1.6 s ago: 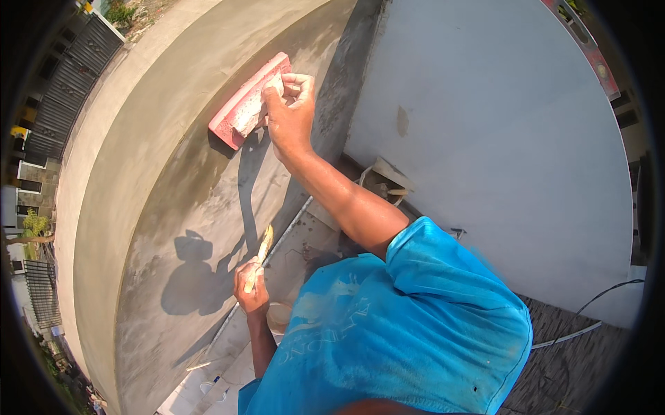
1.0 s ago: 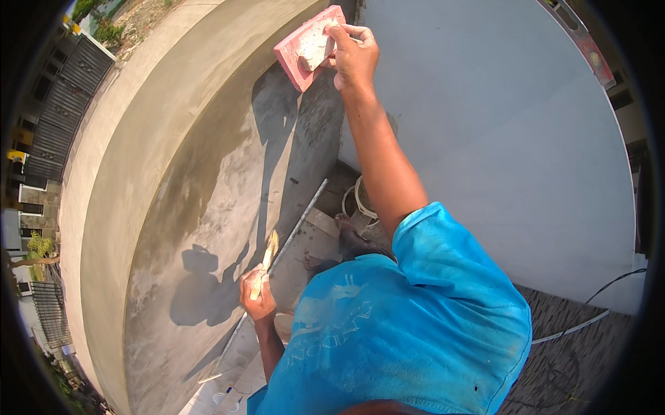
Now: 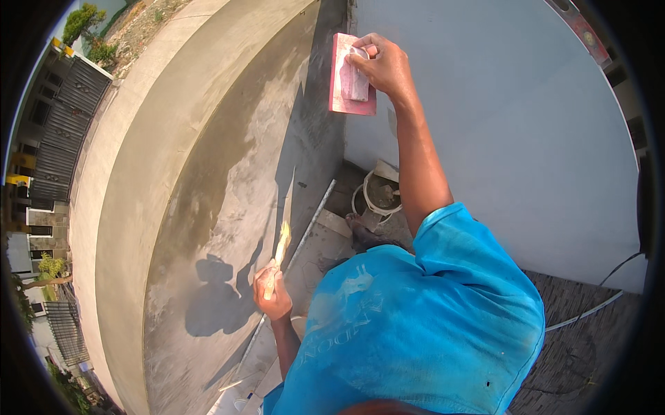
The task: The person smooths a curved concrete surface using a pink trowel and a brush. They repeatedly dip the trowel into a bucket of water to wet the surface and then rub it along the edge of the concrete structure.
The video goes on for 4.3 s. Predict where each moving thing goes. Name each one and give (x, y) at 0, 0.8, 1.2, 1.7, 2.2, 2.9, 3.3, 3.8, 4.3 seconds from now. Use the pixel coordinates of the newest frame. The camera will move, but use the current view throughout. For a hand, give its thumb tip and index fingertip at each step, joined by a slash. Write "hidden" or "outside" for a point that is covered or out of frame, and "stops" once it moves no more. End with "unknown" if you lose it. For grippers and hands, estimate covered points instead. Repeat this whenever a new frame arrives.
pink sponge trowel: (352, 75) (287, 51) (315, 20) (321, 33) (326, 72) (320, 34) (334, 19) (330, 23) (329, 18)
wooden-handled paintbrush: (279, 257) (286, 244) (285, 245) (277, 249) (278, 262) (280, 256) (275, 253) (275, 260) (274, 262)
right hand: (349, 60)/(355, 51) (302, 37)/(313, 31) (339, 2)/(343, 2) (335, 16)/(342, 5) (323, 52)/(315, 44) (325, 29)/(326, 12) (352, 2)/outside (339, 7)/outside outside

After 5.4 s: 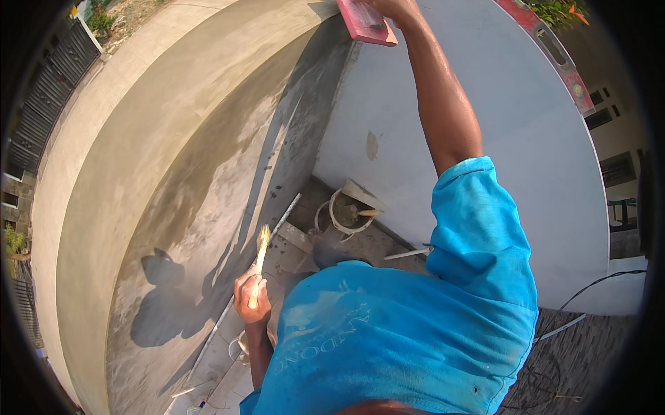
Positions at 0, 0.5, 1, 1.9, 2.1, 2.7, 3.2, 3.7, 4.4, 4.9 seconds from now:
pink sponge trowel: (366, 21) (162, 156) (221, 97) (303, 69) (267, 138) (255, 120) (292, 227) (294, 118) (342, 62) (180, 271)
wooden-handled paintbrush: (260, 261) (252, 264) (247, 277) (245, 285) (247, 281) (236, 299) (233, 278) (253, 274) (226, 323) (218, 324)
left hand: (262, 281)/(258, 277) (251, 282)/(247, 279) (249, 289)/(246, 285) (246, 300)/(243, 296) (245, 296)/(243, 294) (237, 313)/(234, 309) (224, 306)/(218, 300) (225, 302)/(226, 298) (206, 349)/(206, 344) (197, 346)/(197, 341)
right hand: outside (145, 124)/(152, 110) (218, 70)/(222, 60) (319, 57)/(329, 53) (283, 120)/(295, 112) (268, 113)/(284, 105) (293, 217)/(291, 207) (321, 104)/(324, 94) (352, 48)/(359, 40) (195, 267)/(176, 241)

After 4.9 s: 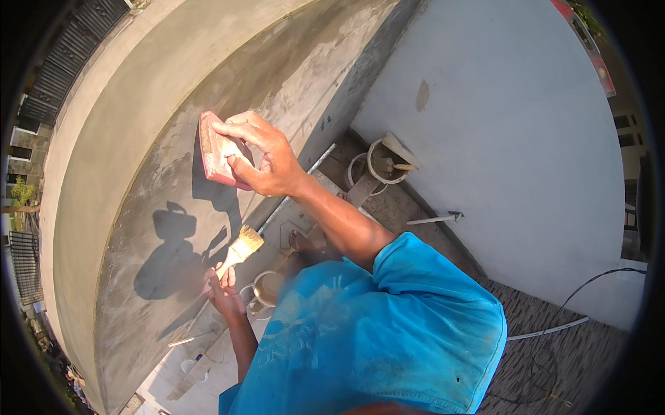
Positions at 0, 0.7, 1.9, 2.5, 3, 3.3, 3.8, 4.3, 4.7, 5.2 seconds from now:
pink sponge trowel: (223, 153) outside (252, 78) (265, 56) (339, 18) (282, 163) (385, 180) (393, 171) (392, 170) (381, 137)
wooden-handled paintbrush: (238, 252) (252, 245) (241, 246) (250, 241) (249, 242) (247, 225) (262, 274) (269, 272) (270, 271) (260, 273)
left hand: (211, 275)/(212, 270) (227, 267)/(227, 263) (217, 262)/(217, 261) (228, 256)/(226, 254) (226, 256)/(225, 254) (229, 229)/(229, 229) (253, 270)/(252, 273) (261, 268)/(261, 271) (261, 266)/(260, 268) (250, 271)/(251, 273)
right hand: (242, 150)/(229, 118) (355, 17)/outside (272, 67)/(283, 49) (285, 46)/(298, 28) (352, 12)/(358, 4) (282, 169)/(280, 147) (385, 179)/(386, 176) (377, 165)/(380, 162) (381, 163)/(382, 165) (396, 133)/(387, 120)

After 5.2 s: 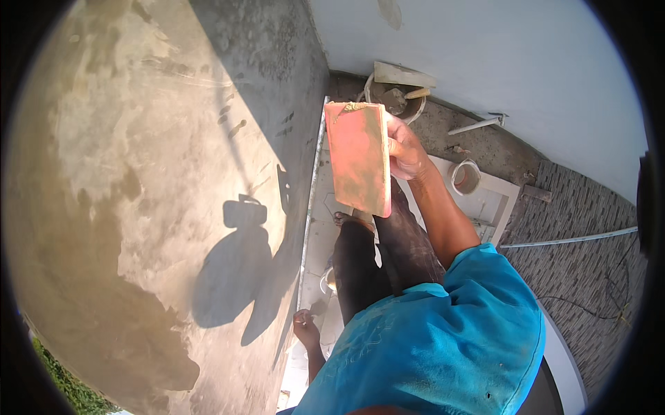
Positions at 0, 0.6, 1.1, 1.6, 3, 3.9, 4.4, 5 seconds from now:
pink sponge trowel: (359, 158) (63, 171) (99, 185) (94, 218) (48, 119) (84, 38) (221, 334) hidden
wooden-handled paintbrush: (316, 309) (325, 314) (321, 310) (323, 310) (314, 308) (296, 309) (268, 318) (274, 321)
left hand: (306, 314)/(308, 313) (316, 317)/(317, 316) (313, 311)/(315, 311) (312, 312)/(313, 311) (305, 311)/(305, 310) (292, 313)/(293, 311) (272, 330)/(269, 326) (264, 351)/(257, 341)
right hand: (380, 144)/(355, 111) (90, 161)/(25, 139) (113, 164)/(56, 134) (109, 193)/(50, 189) unknown

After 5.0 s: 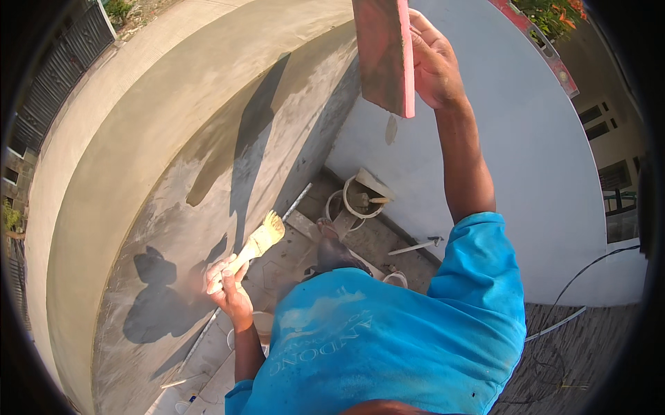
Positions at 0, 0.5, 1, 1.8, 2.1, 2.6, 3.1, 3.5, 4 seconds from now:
pink sponge trowel: (384, 52) (318, 23) (329, 21) (292, 46) (286, 50) (337, 166) (308, 59) (316, 88) (316, 90)
wooden-handled paintbrush: (256, 244) (281, 226) (280, 235) (261, 238) (251, 257) (242, 237) (258, 217) (258, 221) (255, 226)
left hand: (224, 272)/(222, 262) (263, 255)/(259, 251) (266, 266)/(263, 261) (240, 259)/(238, 253) (233, 274)/(231, 270) (212, 279)/(213, 263) (224, 256)/(224, 247) stops
right hand: (402, 29)/(386, 14) (318, 13)/(300, 3) (315, 6)/(306, 1) (229, 76)/(227, 71) (265, 47)/(270, 42) (335, 163)/(323, 133) (307, 71)/(313, 49) (313, 95)/(319, 71) (320, 86)/(327, 64)

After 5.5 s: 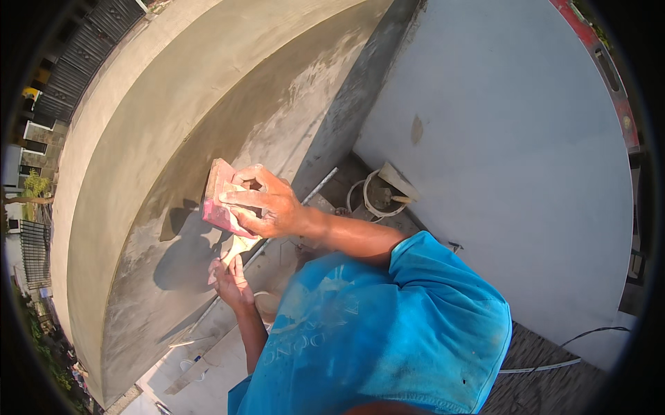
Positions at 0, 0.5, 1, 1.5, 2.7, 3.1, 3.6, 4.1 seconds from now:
pink sponge trowel: (229, 199) (332, 155) (369, 183) (359, 225) (353, 234) (362, 243) (377, 208) (406, 193)
wooden-handled paintbrush: (240, 245) (249, 224) (259, 228) (271, 224) (269, 265) (271, 266) (269, 268) (274, 268)
left hand: (213, 264)/(215, 259) (207, 258)/(212, 249) (221, 250)/(224, 246) (238, 236)/(238, 235) (256, 259)/(257, 264) (257, 258)/(258, 263) (255, 261)/(255, 264) (261, 261)/(261, 263)
right hand: (241, 205)/(229, 187) (341, 168)/(340, 137) (380, 178)/(365, 169) (368, 219)/(359, 216) (360, 231)/(356, 229) (370, 242)/(367, 239) (390, 209)/(386, 204) (408, 196)/(406, 194)

